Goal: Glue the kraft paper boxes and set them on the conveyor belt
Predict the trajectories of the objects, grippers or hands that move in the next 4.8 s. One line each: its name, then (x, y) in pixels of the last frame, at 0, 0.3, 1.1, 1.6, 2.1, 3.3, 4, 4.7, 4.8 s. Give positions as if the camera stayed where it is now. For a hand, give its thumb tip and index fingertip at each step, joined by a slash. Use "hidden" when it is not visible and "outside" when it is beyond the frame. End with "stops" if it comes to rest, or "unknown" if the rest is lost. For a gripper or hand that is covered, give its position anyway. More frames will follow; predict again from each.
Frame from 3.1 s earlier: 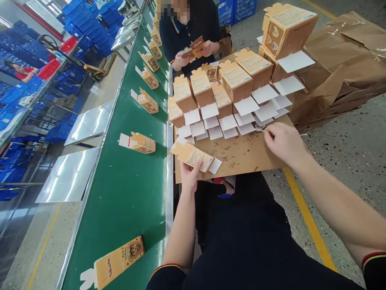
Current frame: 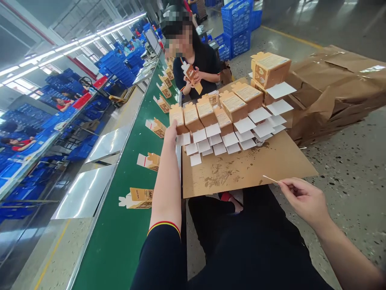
thin glue swab: (271, 179) (262, 179) (225, 184) (248, 176) (248, 180) (271, 169) (264, 143) (221, 185) (221, 187)
kraft paper box: (177, 119) (182, 157) (201, 169) (211, 171) (191, 175) (155, 161) stops
kraft paper box: hidden hidden hidden hidden (178, 118) (176, 116) (191, 176) (198, 171) (199, 172)
left hand: (175, 117)/(172, 121) (185, 163)/(181, 154) (211, 174)/(197, 168) (221, 181)/(203, 173) (204, 179)/(185, 174) (176, 119)/(171, 122) (202, 182)/(192, 171) (210, 178)/(194, 170) (212, 178)/(195, 171)
right hand: (278, 181)/(278, 188) (266, 181)/(266, 189) (227, 185)/(230, 192) (252, 179)/(254, 187) (252, 182)/(256, 190) (276, 171)/(277, 178) (261, 139)/(273, 146) (223, 186)/(226, 194) (224, 187)/(227, 195)

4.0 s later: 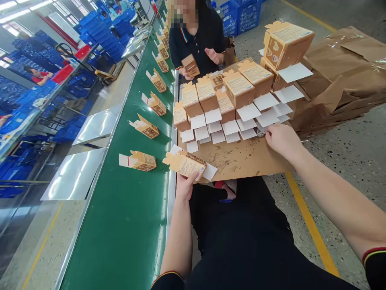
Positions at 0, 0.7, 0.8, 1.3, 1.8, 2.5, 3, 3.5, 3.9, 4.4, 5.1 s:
thin glue swab: (264, 134) (217, 174) (217, 176) (237, 174) (243, 175) (244, 169) (271, 162) (271, 163) (226, 169) (218, 175) (237, 173)
kraft paper box: (187, 164) (194, 160) (195, 161) (202, 163) (180, 166) (136, 171) (149, 109) stops
kraft paper box: hidden (177, 104) (177, 104) (177, 104) (177, 104) (177, 104) (177, 104) (186, 134) (193, 157) (193, 158) (203, 164)
left hand: (198, 171)/(188, 159) (206, 167)/(190, 158) (208, 167)/(191, 159) (212, 170)/(193, 165) (192, 170)/(172, 169) (155, 171)/(136, 174) (148, 124)/(149, 125) unknown
right hand: (262, 129)/(274, 137) (219, 175)/(221, 183) (220, 176)/(222, 184) (243, 176)/(245, 185) (249, 177)/(249, 185) (249, 170)/(253, 178) (278, 166)/(279, 174) (277, 167)/(276, 175) (231, 170)/(233, 178) (221, 177)/(224, 184) (241, 176)/(244, 184)

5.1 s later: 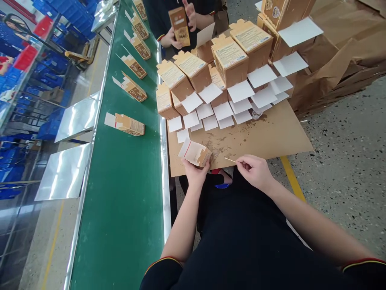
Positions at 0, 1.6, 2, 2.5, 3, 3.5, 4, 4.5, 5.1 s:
thin glue swab: (232, 160) (256, 154) (268, 125) (260, 114) (217, 160) (226, 162) (238, 164) (241, 159) (237, 155)
kraft paper box: (196, 153) (118, 122) stops
kraft paper box: (166, 101) hidden (135, 133) (184, 155) (185, 150) (193, 153) (201, 159) (123, 180) (117, 169)
right hand: (236, 163)/(239, 170) (261, 155)/(260, 163) (269, 129)/(270, 137) (260, 112)/(266, 120) (220, 163)/(223, 171) (230, 164)/(233, 173) (244, 165)/(244, 173) (248, 162)/(249, 169) (243, 156)/(246, 163)

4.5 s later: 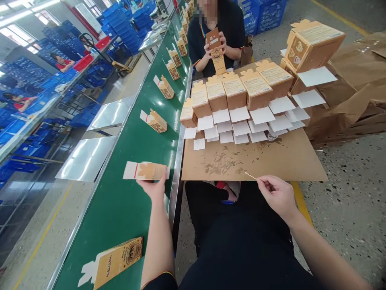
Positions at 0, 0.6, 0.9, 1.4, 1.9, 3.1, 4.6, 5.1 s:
thin glue swab: (252, 176) (248, 172) (284, 172) (276, 172) (225, 168) (237, 175) (255, 169) (279, 177)
kraft paper box: (149, 171) (143, 161) (159, 97) stops
kraft paper box: (188, 114) (188, 114) (188, 114) (180, 115) (197, 153) (206, 158) (155, 135) (155, 135)
left hand: (169, 170)/(147, 172) (163, 166)/(144, 166) (157, 154)/(149, 154) (180, 122)/(180, 127) (206, 162)/(196, 153) (216, 168)/(198, 159) (159, 148)/(155, 147) (173, 93)/(177, 104)
right hand: (258, 180)/(258, 188) (254, 173)/(256, 181) (287, 175)/(288, 182) (282, 178)/(281, 185) (230, 170)/(233, 179) (241, 177)/(242, 185) (259, 171)/(261, 178) (284, 181)/(285, 188)

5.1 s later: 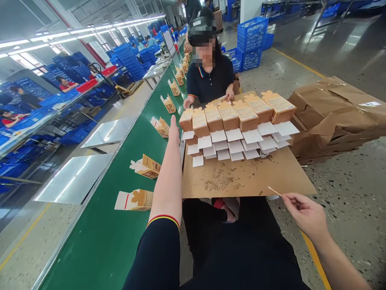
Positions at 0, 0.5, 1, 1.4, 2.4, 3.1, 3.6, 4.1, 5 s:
thin glue swab: (276, 192) (271, 165) (267, 154) (235, 178) (240, 187) (247, 187) (260, 183) (270, 180) (269, 154)
kraft paper box: (186, 120) (188, 142) (191, 172) (196, 172) (206, 175) (141, 200) (142, 190) stops
kraft paper box: hidden hidden hidden hidden (181, 147) (181, 147) (181, 147) (181, 148) (194, 183)
right hand: (280, 195)/(282, 203) (275, 168)/(277, 175) (265, 154)/(273, 159) (241, 180)/(240, 185) (244, 190)/(246, 198) (251, 188)/(255, 196) (264, 185)/(267, 194) (275, 184)/(276, 192) (269, 153)/(279, 163)

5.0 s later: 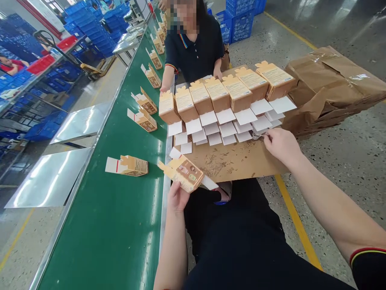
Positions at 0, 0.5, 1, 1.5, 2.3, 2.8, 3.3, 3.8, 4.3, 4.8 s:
thin glue swab: (261, 135) (214, 173) (218, 179) (228, 178) (245, 168) (245, 170) (261, 162) (258, 134) (244, 151) (212, 173)
kraft paper box: (184, 172) (191, 161) (199, 166) (203, 167) (120, 182) stops
kraft paper box: (168, 107) (168, 107) (168, 107) (168, 107) (168, 107) (168, 107) (155, 110) (183, 163) (190, 163) (192, 159)
left hand: (177, 178)/(180, 167) (195, 167)/(183, 158) (205, 175)/(185, 166) (208, 176)/(189, 167) (125, 197)/(99, 210) (152, 96)/(154, 99) (151, 105)/(149, 106) (188, 170)/(177, 159) (196, 170)/(185, 161) (200, 165)/(186, 158)
right hand: (261, 134)/(270, 143) (216, 175)/(219, 182) (222, 181)/(224, 189) (234, 182)/(235, 189) (249, 168)/(250, 176) (249, 171)/(249, 179) (266, 164)/(265, 170) (258, 135)/(264, 139) (247, 154)/(247, 159) (214, 175)/(217, 183)

